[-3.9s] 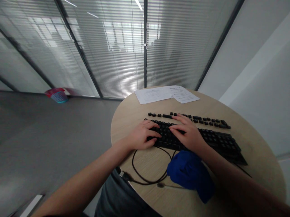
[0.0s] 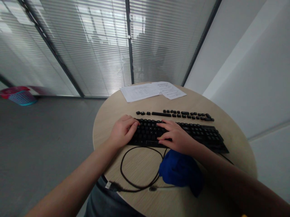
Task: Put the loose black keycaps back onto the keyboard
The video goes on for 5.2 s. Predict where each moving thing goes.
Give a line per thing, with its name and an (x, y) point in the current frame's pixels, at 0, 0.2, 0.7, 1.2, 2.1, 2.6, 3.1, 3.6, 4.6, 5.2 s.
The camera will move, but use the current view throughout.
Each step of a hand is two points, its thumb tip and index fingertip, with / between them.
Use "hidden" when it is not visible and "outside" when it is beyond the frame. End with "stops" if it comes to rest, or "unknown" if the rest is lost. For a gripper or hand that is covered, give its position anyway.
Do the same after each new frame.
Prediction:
small black keycap: (164, 111) (164, 111) (164, 111) (163, 110) (164, 134) (163, 139) (163, 140) hidden hidden hidden
left hand: (138, 124)/(140, 127) (149, 139)/(154, 135) (152, 147)/(158, 140) (153, 148)/(157, 141) (149, 135)/(150, 132) (146, 133)/(149, 128) (148, 137)/(151, 128) (153, 145)/(157, 137) (154, 148)/(159, 138) (155, 141)/(158, 138)
right hand: (160, 141)/(158, 140) (171, 124)/(167, 123) (170, 110)/(168, 108) (165, 111)/(164, 110) (165, 135)/(164, 135) (164, 140)/(162, 141) (164, 140)/(163, 141) (165, 141)/(163, 139) (165, 139)/(163, 140) (171, 139)/(161, 140)

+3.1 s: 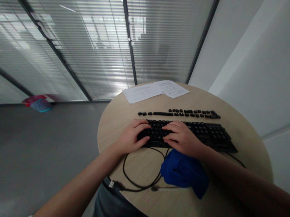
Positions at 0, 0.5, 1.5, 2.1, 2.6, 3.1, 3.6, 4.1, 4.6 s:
small black keycap: (170, 110) (170, 110) (170, 110) (170, 110) (170, 110) (170, 110) (170, 110) (171, 108) (170, 136)
left hand: (148, 137)/(151, 128) (154, 145)/(158, 137) (155, 148)/(160, 138) (155, 141)/(159, 138) (161, 126)/(164, 122) (168, 137)/(169, 120) (169, 137)/(169, 121) (167, 137)/(170, 121) (164, 136)/(167, 119)
right hand: (165, 140)/(164, 140) (166, 140)/(164, 139) (166, 139)/(164, 140) (173, 138)/(163, 140) (174, 139)/(164, 140) (187, 119)/(180, 120) (173, 109)/(171, 109) (171, 108)/(171, 107) (170, 138)/(171, 136)

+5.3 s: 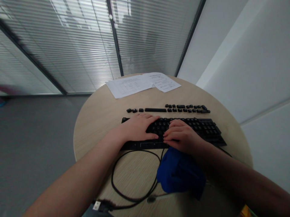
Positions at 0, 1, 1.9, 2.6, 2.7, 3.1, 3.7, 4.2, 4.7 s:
small black keycap: (167, 105) (167, 105) (166, 105) (175, 122) (176, 124) (175, 125) (177, 127) (172, 137) (169, 139)
left hand: (157, 137)/(160, 117) (159, 136)/(160, 118) (164, 130)/(164, 117) (156, 121)/(157, 116) (159, 122)/(162, 118) (163, 128)/(174, 127) (167, 130)/(179, 129) (153, 114)/(159, 109) (155, 115)/(160, 113)
right hand: (164, 141)/(166, 141) (166, 138)/(165, 138) (167, 106)/(165, 103) (176, 126)/(175, 121) (176, 127)/(176, 120) (175, 128)/(175, 120) (173, 132)/(177, 124) (171, 137)/(177, 137) (167, 140)/(172, 140)

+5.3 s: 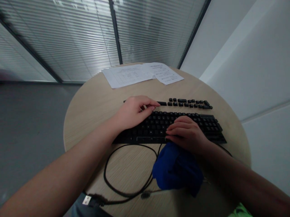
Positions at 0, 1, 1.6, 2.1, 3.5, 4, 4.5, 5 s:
small black keycap: (171, 99) (171, 99) (171, 99) (171, 99) (180, 119) (171, 130) (172, 132) hidden
left hand: (153, 108)/(159, 107) (152, 106)/(159, 106) (153, 107)/(158, 107) (161, 133)/(167, 136) (161, 136)/(164, 134) (159, 132)/(165, 133) (163, 134)/(171, 135) (166, 137)/(171, 134)
right hand: (167, 136)/(168, 135) (168, 135)/(170, 138) (168, 135)/(169, 136) (207, 105)/(203, 106) (180, 120)/(182, 119) (175, 134)/(174, 131) (174, 134)/(173, 130) (180, 101)/(178, 100)

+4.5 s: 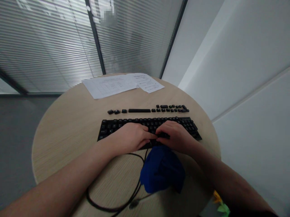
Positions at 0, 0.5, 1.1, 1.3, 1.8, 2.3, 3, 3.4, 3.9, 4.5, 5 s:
small black keycap: (158, 106) (158, 106) (157, 105) (160, 100) (164, 130) (160, 135) (162, 134) (162, 135) (169, 126) (170, 124) (164, 134)
left hand: (149, 140)/(156, 140) (152, 143)/(157, 139) (152, 143)/(156, 141) (152, 143)/(156, 140) (152, 146)/(156, 140) (153, 144)/(157, 140) (154, 145)/(161, 138) stops
right hand: (159, 139)/(158, 135) (162, 108)/(161, 107) (158, 105)/(157, 105) (162, 103)/(163, 102) (167, 132)/(166, 129) (162, 138)/(160, 133) (162, 137)/(155, 128) (162, 137)/(155, 127) (172, 128)/(168, 129) (173, 125)/(169, 126) (165, 138)/(162, 133)

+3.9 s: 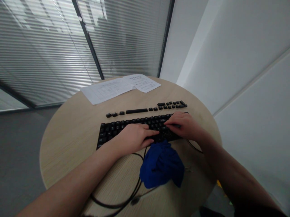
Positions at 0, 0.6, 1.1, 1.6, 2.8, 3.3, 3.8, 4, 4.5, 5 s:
small black keycap: (165, 124) (166, 122) (161, 132) (160, 133) (160, 135) hidden hidden hidden hidden hidden
wide black keycap: (161, 104) (161, 104) (161, 104) (161, 104) (161, 104) (161, 104) (161, 104) (161, 105) (160, 100) (185, 113)
left hand: (152, 141)/(158, 134) (152, 142)/(158, 134) (152, 143)/(159, 135) (152, 144)/(159, 135) (151, 141)/(159, 135) (150, 140)/(158, 135) (151, 141)/(158, 136) (150, 140)/(157, 137) (148, 139)/(155, 138) (146, 130)/(150, 128)
right hand: (168, 125)/(165, 126) (169, 122)/(166, 123) (163, 135)/(160, 131) (161, 136)/(159, 134) (163, 134)/(158, 128) (173, 111)/(170, 111) (164, 103)/(163, 103) (163, 104)/(162, 103) (162, 105)/(161, 102) (187, 116)/(185, 113)

